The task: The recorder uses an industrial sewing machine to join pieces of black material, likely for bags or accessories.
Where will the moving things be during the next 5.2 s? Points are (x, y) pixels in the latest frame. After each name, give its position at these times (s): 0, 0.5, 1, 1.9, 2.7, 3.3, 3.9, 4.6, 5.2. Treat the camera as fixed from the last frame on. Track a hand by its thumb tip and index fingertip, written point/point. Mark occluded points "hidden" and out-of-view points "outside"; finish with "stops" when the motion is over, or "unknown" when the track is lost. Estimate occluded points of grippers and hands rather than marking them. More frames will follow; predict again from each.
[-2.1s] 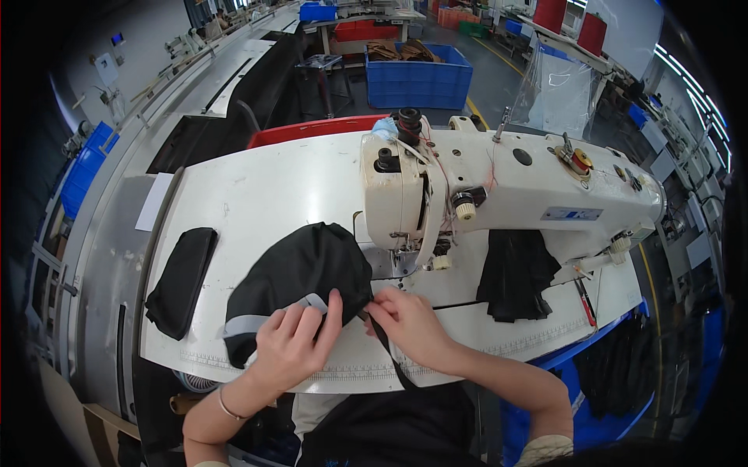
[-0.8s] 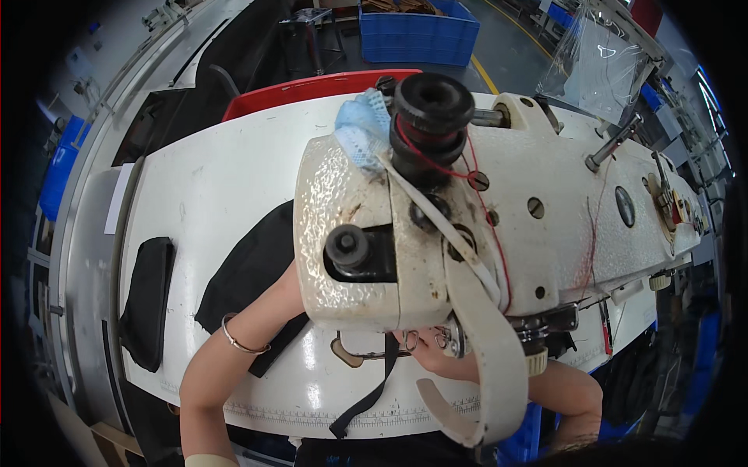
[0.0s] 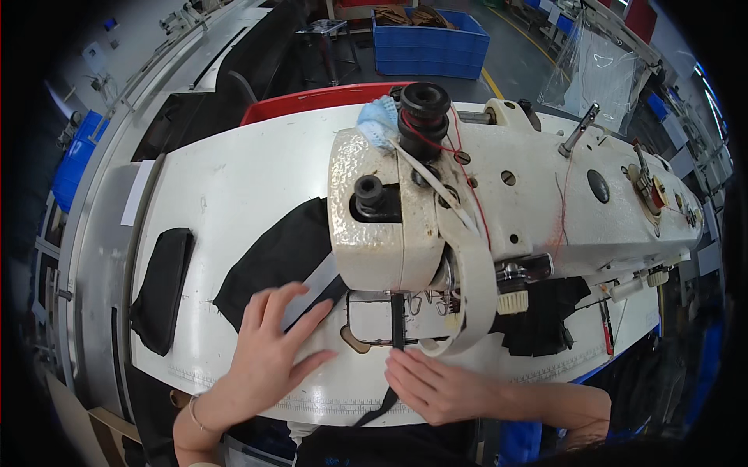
black fabric pouch with label: (286, 266) (290, 305) (287, 294) (292, 310) (268, 306) (245, 322) (244, 330) (272, 321) (254, 307)
narrow black strip: (396, 356) (391, 376) (391, 376) (390, 365) (387, 367) hidden hidden (391, 374) (384, 372)
left hand: (320, 342)/(324, 309) (229, 357)/(258, 336) (220, 355)/(248, 326) (360, 332)/(369, 300) (348, 332)/(361, 312) (344, 346)/(362, 322) (348, 350)/(367, 325) (363, 341)/(378, 322) (361, 331)/(377, 317)
right hand: (415, 393)/(397, 369) (341, 339)/(336, 311) (340, 308)/(339, 292) (396, 412)/(379, 372) (398, 343)/(388, 325) (409, 333)/(412, 321) (411, 344)/(409, 330) (404, 352)/(395, 338) (402, 358)/(398, 343)

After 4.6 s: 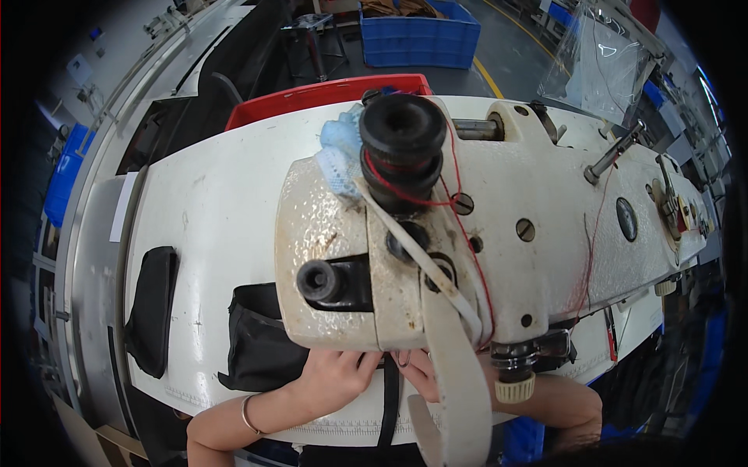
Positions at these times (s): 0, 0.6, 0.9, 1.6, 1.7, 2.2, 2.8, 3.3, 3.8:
black fabric pouch with label: (267, 339) (247, 324) (250, 321) (280, 308) (280, 308) (278, 307) (290, 317) (260, 337) (255, 338)
narrow black strip: (392, 391) (384, 389) (385, 390) (389, 376) (388, 374) (383, 370) (379, 375) (389, 396) (388, 387)
left hand: (362, 356)/(377, 337) (360, 345)/(376, 331) (353, 347)/(374, 333) (366, 339)/(377, 325) (365, 341)/(376, 324) (361, 333)/(372, 312) (360, 348)/(375, 327) (363, 367)/(380, 350) (368, 361)/(378, 342)
right hand: (405, 365)/(395, 352) (402, 373)/(398, 358) (402, 376)/(388, 350) (410, 360)/(404, 344) (411, 359)/(405, 341) (411, 351)/(400, 336) (405, 363)/(392, 345) (413, 377)/(408, 371) (409, 383)/(414, 366)

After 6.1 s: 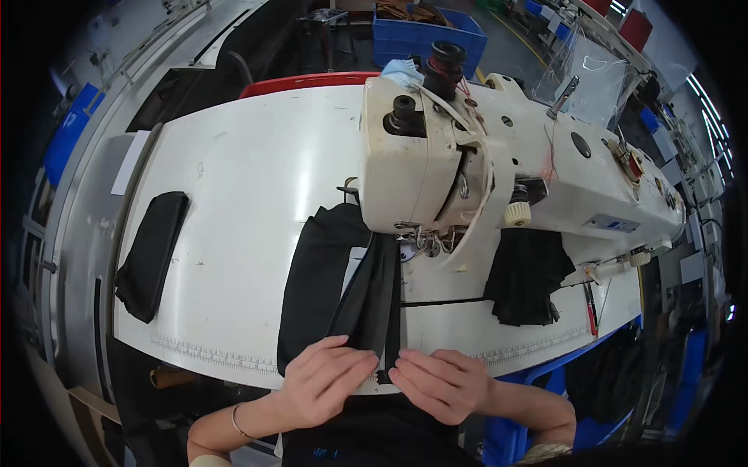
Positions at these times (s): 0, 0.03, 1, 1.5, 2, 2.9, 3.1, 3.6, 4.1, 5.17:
black fabric pouch with label: (335, 292) (334, 290) (333, 312) (332, 311) hidden hidden hidden hidden hidden (307, 174)
left hand: (358, 370)/(375, 362) (341, 354)/(357, 344) (368, 385)/(380, 372) (369, 383)/(380, 369) (364, 324)/(382, 307) (348, 308)/(367, 292) (349, 305)/(369, 288) (353, 299)/(373, 281) (354, 307)/(374, 288) (362, 277)/(375, 260)
right hand: (411, 379)/(402, 373) (410, 380)/(402, 373) (411, 394)/(402, 379) (413, 391)/(404, 374) (409, 356)/(403, 337) (413, 324)/(409, 302) (414, 326)/(408, 304) (415, 313)/(411, 296) (405, 314)/(402, 298) (409, 311)/(400, 284)

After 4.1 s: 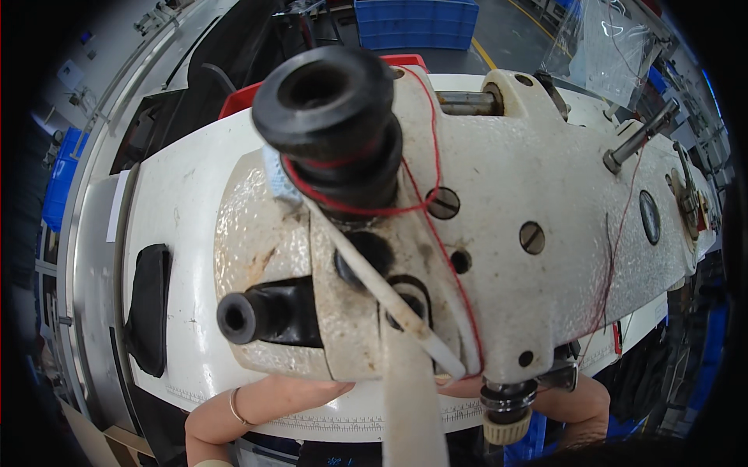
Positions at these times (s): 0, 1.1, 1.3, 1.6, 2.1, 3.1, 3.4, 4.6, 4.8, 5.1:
black fabric pouch with label: hidden (280, 214) (297, 214) (303, 213) (303, 396) hidden hidden hidden hidden hidden
black fabric pouch with label: (148, 309) (148, 309) (148, 309) (148, 309) (148, 309) (148, 309) (148, 309) (240, 369) (236, 356) (328, 365)
narrow black strip: hidden hidden (329, 165) (339, 180) (318, 365) hidden hidden hidden hidden hidden
left hand: (356, 353)/(373, 338) (359, 325)/(372, 306) (362, 318)/(370, 295) (367, 309)/(377, 285) outside (307, 408)/(311, 401) (162, 370)/(156, 349) (255, 363)/(243, 350) (250, 330)/(242, 326) (347, 277)/(334, 262)
right hand: (413, 353)/(408, 338) (416, 351)/(405, 324) (435, 323)/(434, 322) (431, 322)/(422, 317) (328, 417)/(312, 380) (555, 413)/(559, 407) (451, 428)/(448, 410) (319, 405)/(284, 395) (302, 361)/(280, 339) (390, 412)/(358, 386)

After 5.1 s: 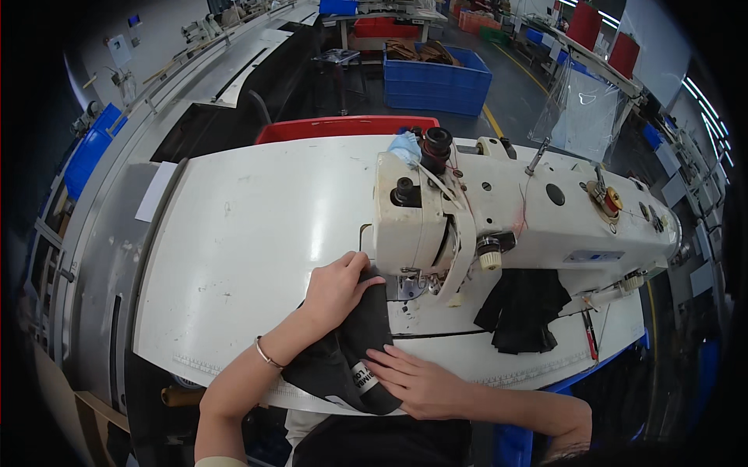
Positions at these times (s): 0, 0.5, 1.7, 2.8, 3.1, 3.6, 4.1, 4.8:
black fabric pouch with label: (348, 344) (356, 335) (351, 305) stops
narrow black strip: hidden hidden (553, 305) (532, 386) (462, 438) (374, 431) (380, 428) (381, 463)
left hand: (373, 277)/(366, 264) (370, 264)/(377, 246) (520, 300)/(522, 275) (527, 260)/(530, 248) (424, 444)/(430, 432) (375, 432)/(377, 410) (359, 419)/(360, 413) (366, 465)/(370, 462)
right hand: (394, 398)/(371, 367) (398, 364)/(378, 338) (551, 300)/(550, 271) (565, 391)/(556, 375) (491, 438)/(473, 406) (383, 440)/(381, 404) (402, 430)/(407, 428) outside/(374, 454)

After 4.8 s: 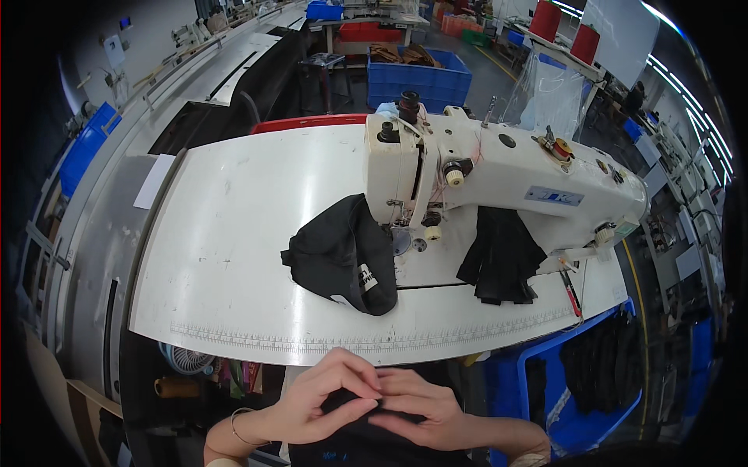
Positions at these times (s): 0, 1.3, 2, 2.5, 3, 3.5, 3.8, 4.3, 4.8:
black fabric pouch with label: (344, 256) (286, 243) (296, 215) (291, 213) (291, 221) (291, 224) (292, 221) (305, 215) (321, 219)
narrow black strip: (376, 404) (396, 334) (390, 340) (389, 338) (391, 338) (387, 325) (384, 341) (391, 313) (386, 315)
left hand: (361, 405)/(365, 399) (347, 315)/(367, 298) (364, 295)/(380, 268) (366, 293)/(381, 269) (364, 299)/(378, 279) (359, 300)/(369, 289) (358, 294)/(369, 283) (364, 284)/(374, 271) (360, 277)/(367, 260)
right hand: (379, 422)/(369, 396) (405, 303)/(401, 290) (390, 321)/(390, 306) (399, 318)/(397, 302) (399, 318)/(394, 300) (398, 307)/(384, 285) (393, 313)/(381, 297) (414, 294)/(400, 273) (399, 296)/(387, 282)

